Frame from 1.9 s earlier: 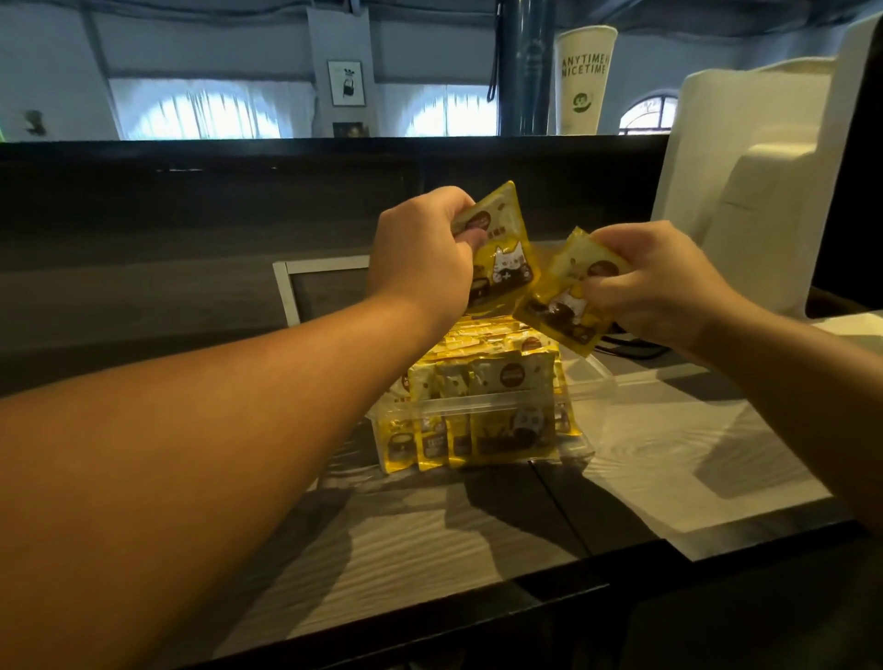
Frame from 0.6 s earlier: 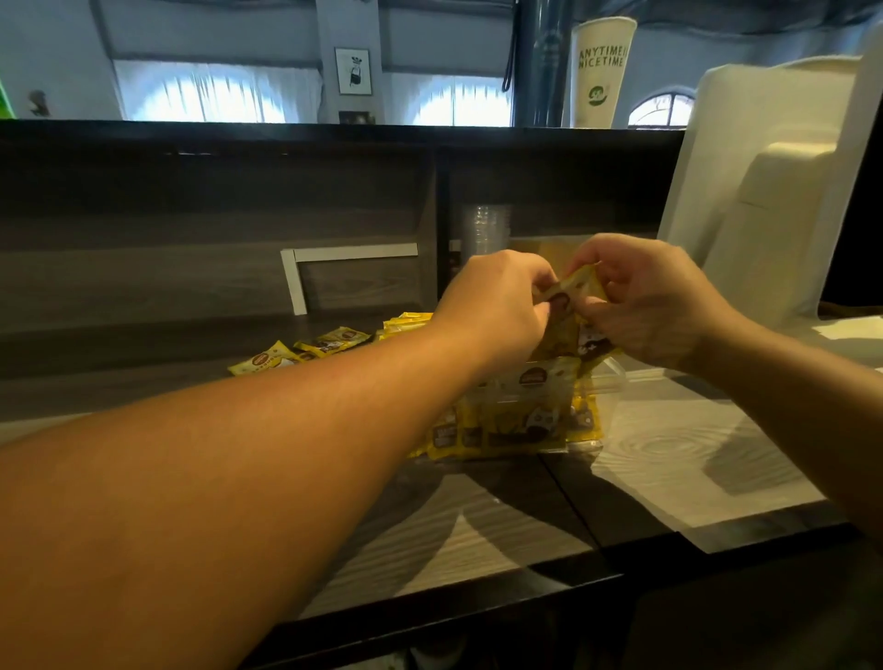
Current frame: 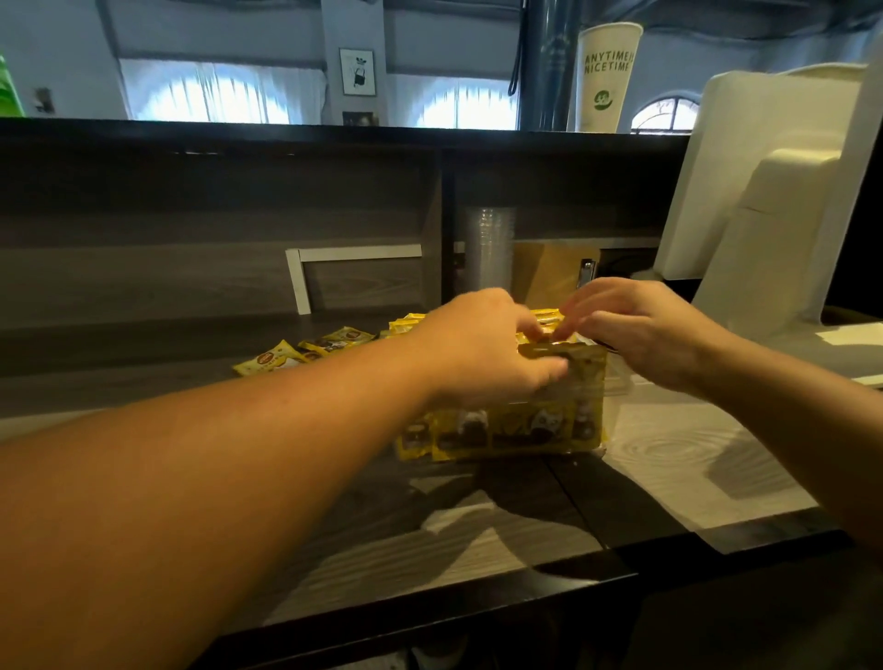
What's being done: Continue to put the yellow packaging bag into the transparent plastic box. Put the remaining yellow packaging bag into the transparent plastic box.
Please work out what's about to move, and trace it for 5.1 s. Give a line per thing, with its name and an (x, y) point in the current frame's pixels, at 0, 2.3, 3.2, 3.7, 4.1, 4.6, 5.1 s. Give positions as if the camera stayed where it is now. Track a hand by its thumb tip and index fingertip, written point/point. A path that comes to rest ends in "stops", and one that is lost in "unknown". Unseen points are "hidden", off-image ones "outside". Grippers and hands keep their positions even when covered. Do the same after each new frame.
yellow snack packet: (535, 387) (496, 403) (496, 403) (496, 403) (496, 403) hidden hidden
yellow snack packet: (272, 361) (272, 361) (272, 361) (272, 361) (272, 361) (272, 361) (283, 398)
left hand: (568, 359)/(548, 333) (479, 421)/(486, 321) (481, 299)/(482, 280) (465, 449)/(476, 422) (460, 387)/(467, 380) (270, 378)/(275, 341) (279, 380)/(265, 376)
right hand: (557, 318)/(547, 332) (512, 362)/(496, 333) (526, 336)/(501, 279) (535, 457)/(520, 465) (491, 385)/(494, 385) (272, 373)/(273, 371) (300, 385)/(309, 386)

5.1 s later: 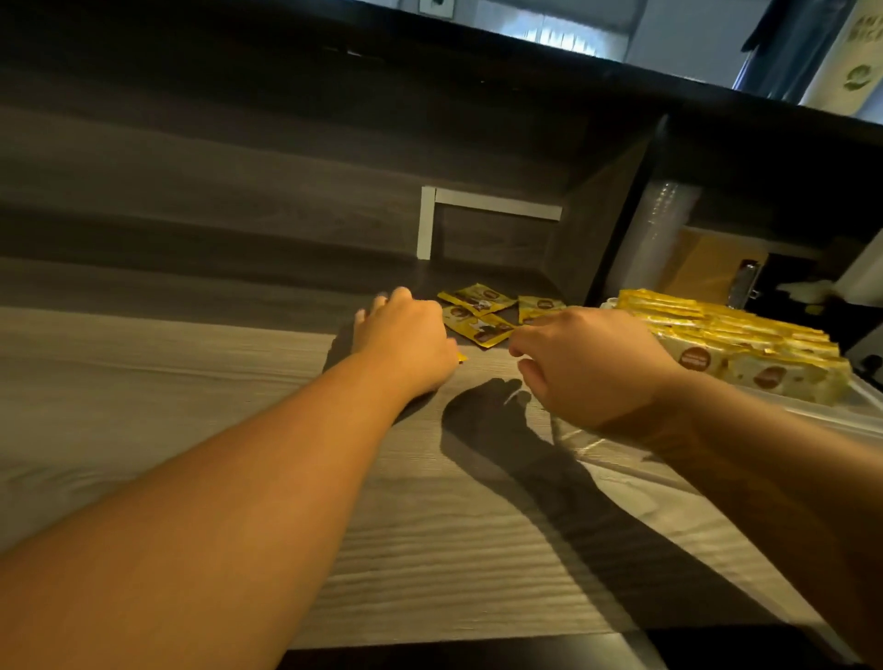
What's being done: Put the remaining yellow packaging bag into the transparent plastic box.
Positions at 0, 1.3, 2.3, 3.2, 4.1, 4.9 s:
yellow snack packet: (453, 355) (477, 279) (782, 303) (723, 380) (708, 393) hidden
yellow snack packet: (479, 327) (533, 279) (850, 302) (749, 378) (731, 392) hidden
yellow snack packet: (477, 297) (477, 297) (477, 297) (477, 297) (477, 297) (496, 324)
left hand: (456, 337)/(432, 328) (443, 240)/(448, 235) (741, 273)/(794, 236) (699, 349)/(716, 308) (684, 343)/(698, 324) (502, 324)/(487, 325)
right hand: (514, 353)/(508, 353) (534, 272)/(550, 213) outside (800, 314)/(777, 326) (731, 365)/(726, 340) (669, 328)/(650, 318)

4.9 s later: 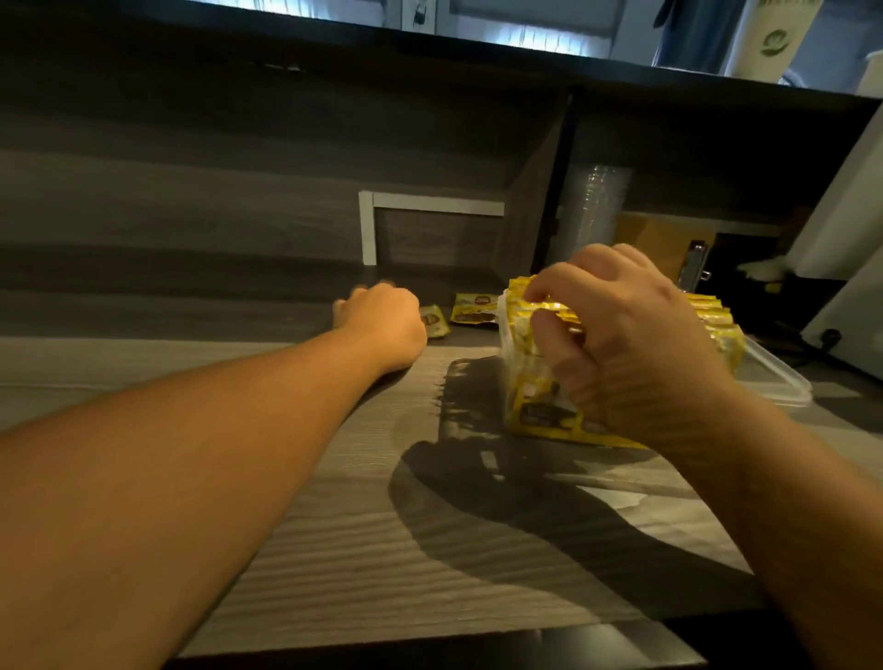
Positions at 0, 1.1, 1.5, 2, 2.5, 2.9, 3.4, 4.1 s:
yellow snack packet: (425, 322) (227, 258) (233, 259) (293, 229) (743, 266) (809, 290) (755, 359) (699, 388)
yellow snack packet: (476, 308) (406, 340) (391, 346) (480, 267) (850, 239) outside (845, 297) (765, 328)
left hand: (419, 320)/(409, 324) (253, 245)/(230, 241) (252, 248)/(236, 242) (312, 238)/(268, 164) (696, 273)/(706, 212) (760, 284)/(769, 242) (743, 321)/(729, 331) (709, 389)/(698, 330)
right hand: (534, 305)/(530, 298) (398, 314)/(412, 305) (386, 319)/(413, 310) (491, 193)/(491, 176) outside outside (881, 275)/outside (793, 284)/(764, 263)

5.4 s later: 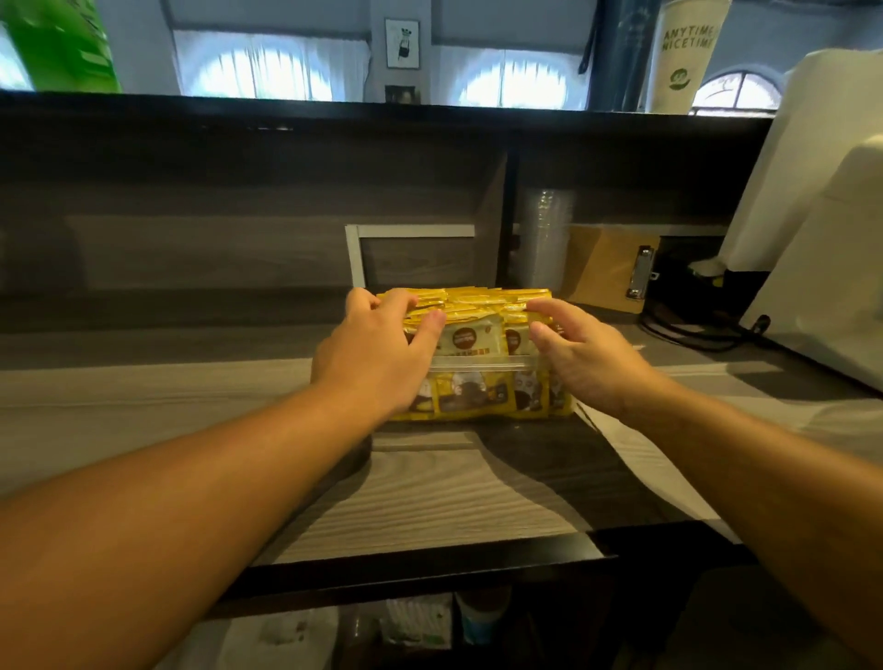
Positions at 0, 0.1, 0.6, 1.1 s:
transparent plastic box: (469, 370) (434, 373) (366, 399) (366, 399)
left hand: (440, 307)/(419, 296) (409, 308)/(381, 298) (334, 361)/(338, 284) (339, 384)/(350, 301)
right hand: (531, 318)/(520, 296) (493, 320)/(486, 296) (378, 383)/(350, 286) (378, 383)/(346, 294)

